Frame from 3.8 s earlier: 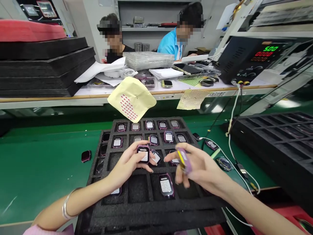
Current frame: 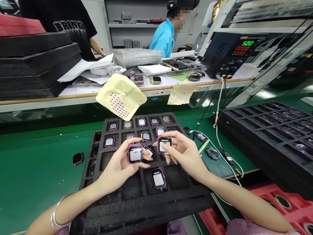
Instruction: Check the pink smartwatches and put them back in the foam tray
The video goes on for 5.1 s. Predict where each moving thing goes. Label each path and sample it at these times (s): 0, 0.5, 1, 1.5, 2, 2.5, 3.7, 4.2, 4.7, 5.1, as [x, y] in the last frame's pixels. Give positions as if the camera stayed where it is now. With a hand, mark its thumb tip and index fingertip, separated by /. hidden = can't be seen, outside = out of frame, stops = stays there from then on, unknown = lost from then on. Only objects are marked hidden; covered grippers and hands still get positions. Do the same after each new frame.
pink smartwatch: [135, 153] [135, 153] [135, 153] [135, 154] [135, 154] [134, 153] [134, 154] [134, 156] [130, 167] [127, 186]
pink smartwatch: [165, 145] [161, 148] [161, 149] [162, 148] [162, 150] [161, 148] [164, 153] [161, 153] [175, 168] [174, 175]
left hand: [143, 161]/[142, 139] [140, 153]/[142, 138] [143, 162]/[141, 138] [144, 161]/[142, 139] [145, 161]/[142, 140] [139, 155]/[141, 139] [141, 155]/[142, 145] [142, 166]/[139, 141] [138, 178]/[135, 147] [132, 190]/[132, 176]
right hand: [162, 144]/[160, 136] [162, 156]/[157, 137] [163, 156]/[158, 137] [163, 153]/[159, 138] [164, 155]/[158, 139] [162, 155]/[157, 137] [163, 148]/[158, 142] [160, 162]/[155, 142] [175, 176]/[166, 158] [169, 181]/[160, 170]

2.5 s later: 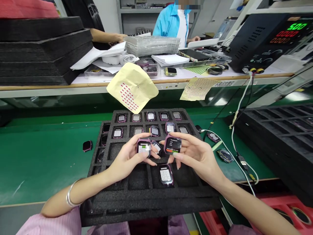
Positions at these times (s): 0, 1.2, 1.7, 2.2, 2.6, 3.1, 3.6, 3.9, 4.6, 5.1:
pink smartwatch: [144, 148] [143, 149] [143, 150] [139, 161] [134, 178] [136, 177] stops
pink smartwatch: [173, 145] [175, 150] [171, 150] [184, 167] [184, 174] stops
pink smartwatch: [137, 152] [137, 152] [137, 152] [137, 152] [137, 152] [138, 152] [138, 140] [137, 138] [143, 151] [136, 148]
pink smartwatch: [166, 175] [166, 175] [166, 175] [166, 175] [166, 175] [164, 178] [165, 143] [164, 135] [166, 142] [166, 141]
left hand: [150, 151]/[152, 134] [152, 151]/[153, 140] [153, 161]/[150, 136] [147, 172]/[145, 142] [139, 183]/[140, 169] [139, 156]/[136, 149] [137, 144]/[139, 132] [138, 142]/[141, 132] [141, 143]/[154, 144] [139, 137]/[149, 138]
right hand: [174, 153]/[170, 133] [176, 146]/[170, 139] [171, 160]/[167, 139] [185, 175]/[177, 156] [178, 180]/[169, 167] [171, 185]/[169, 175] [166, 160]/[155, 134] [163, 146]/[158, 125] [166, 135]/[157, 132] [164, 143]/[159, 129]

